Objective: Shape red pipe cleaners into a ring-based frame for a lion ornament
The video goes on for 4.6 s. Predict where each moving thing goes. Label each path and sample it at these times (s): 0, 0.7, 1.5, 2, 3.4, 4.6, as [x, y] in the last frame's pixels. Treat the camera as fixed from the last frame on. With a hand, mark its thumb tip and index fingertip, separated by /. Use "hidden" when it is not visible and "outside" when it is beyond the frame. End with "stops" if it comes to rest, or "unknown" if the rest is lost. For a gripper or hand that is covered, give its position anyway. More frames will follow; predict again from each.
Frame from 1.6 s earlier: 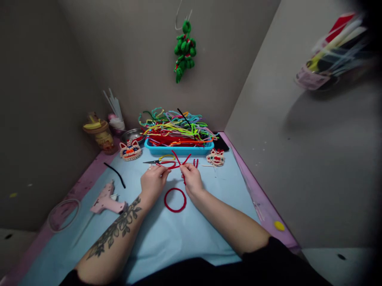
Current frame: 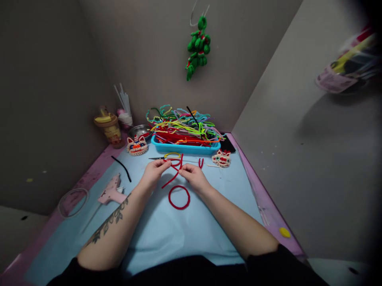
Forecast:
crossed red pipe cleaner bunch: [178, 171] [179, 170] [178, 170] [178, 168] [170, 162] [176, 165]
short red pipe cleaner: [202, 164] [202, 164] [202, 164] [202, 164] [196, 174] [180, 167]
left hand: [172, 163]/[171, 166] [181, 172]/[178, 175] [180, 170]/[176, 175] [179, 168]/[175, 174] [171, 161]/[168, 166] [177, 165]/[174, 170]
right hand: [178, 171]/[181, 174] [178, 170]/[183, 169] [186, 162]/[188, 163] [188, 161]/[189, 162] [199, 170]/[197, 173] [178, 170]/[181, 166]

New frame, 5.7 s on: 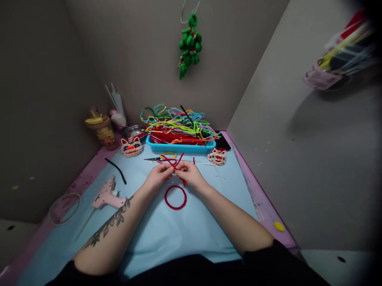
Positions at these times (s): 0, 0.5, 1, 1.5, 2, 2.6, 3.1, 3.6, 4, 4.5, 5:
crossed red pipe cleaner bunch: [174, 168] [169, 164] [172, 165] [175, 170] [176, 170] [176, 172] [165, 162] [163, 162] [170, 165] [175, 170] [173, 168]
short red pipe cleaner: [178, 171] [176, 167] [175, 166] [178, 172] [178, 172] [183, 175] [185, 175] [186, 174] [184, 163] [176, 169] [174, 169]
left hand: [176, 168]/[173, 171] [170, 163]/[168, 167] [172, 164]/[170, 167] [176, 169]/[175, 171] [177, 172]/[175, 173] [178, 172]/[174, 174] [169, 163]/[166, 167] [166, 161]/[164, 165] [172, 167]/[169, 170] [176, 171]/[173, 173] [175, 168]/[171, 172]
right hand: [175, 172]/[178, 171] [179, 166]/[180, 168] [173, 170]/[174, 168] [174, 169]/[177, 171] [176, 171]/[177, 172] [182, 161]/[182, 162] [187, 162]/[188, 162] [190, 175]/[192, 177] [182, 164]/[185, 166] [175, 173]/[177, 170] [173, 174]/[176, 172]

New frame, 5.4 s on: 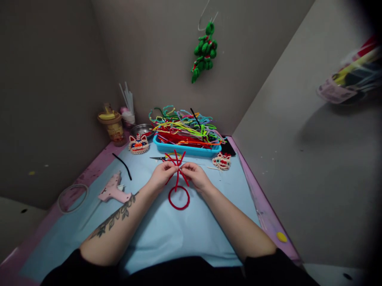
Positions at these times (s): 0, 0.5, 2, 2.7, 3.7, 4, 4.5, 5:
left hand: [180, 167]/[174, 171] [183, 171]/[181, 167] [183, 172]/[177, 168] [182, 170]/[175, 169] [184, 172]/[177, 166] [178, 167]/[176, 165] [175, 163]/[172, 164] [173, 162]/[172, 158]

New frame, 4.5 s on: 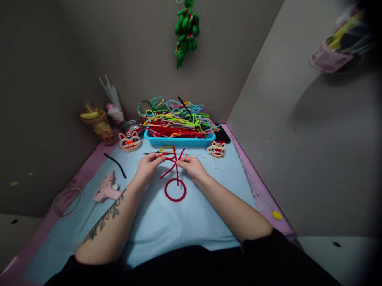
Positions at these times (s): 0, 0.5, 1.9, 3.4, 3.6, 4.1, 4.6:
left hand: [166, 157]/[164, 159] [164, 156]/[163, 152] [176, 165]/[175, 165] [176, 166]/[173, 169] [176, 165]/[174, 168] [175, 163]/[173, 166] [176, 166]/[176, 165]

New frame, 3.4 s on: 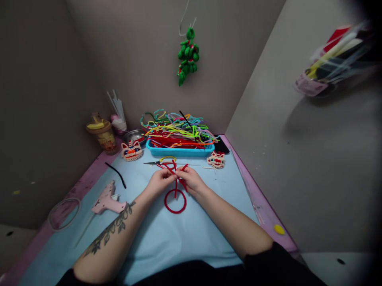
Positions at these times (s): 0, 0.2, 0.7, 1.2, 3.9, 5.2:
crossed red pipe cleaner bunch: [177, 176] [176, 174] [175, 172] [178, 171] [188, 164] [176, 181]
short red pipe cleaner: [177, 177] [176, 176] [175, 174] [178, 173] [188, 164] [176, 181]
left hand: [177, 176]/[174, 179] [178, 175]/[175, 178] [176, 173]/[174, 176] [178, 176]/[177, 175] [190, 177]/[188, 173] [171, 169]/[170, 170]
right hand: [175, 172]/[178, 172] [176, 171]/[178, 171] [173, 174]/[175, 172] [176, 171]/[179, 172] [186, 164]/[188, 166] [175, 181]/[180, 182]

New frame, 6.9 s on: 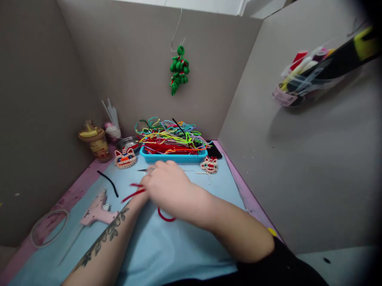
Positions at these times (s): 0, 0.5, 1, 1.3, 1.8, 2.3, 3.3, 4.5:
crossed red pipe cleaner bunch: [143, 189] [149, 174] [153, 161] [175, 175] [174, 182] [173, 181] [174, 182] [174, 186]
short red pipe cleaner: [143, 189] [149, 174] [153, 161] [175, 176] [174, 183] [173, 183] [175, 184] [174, 187]

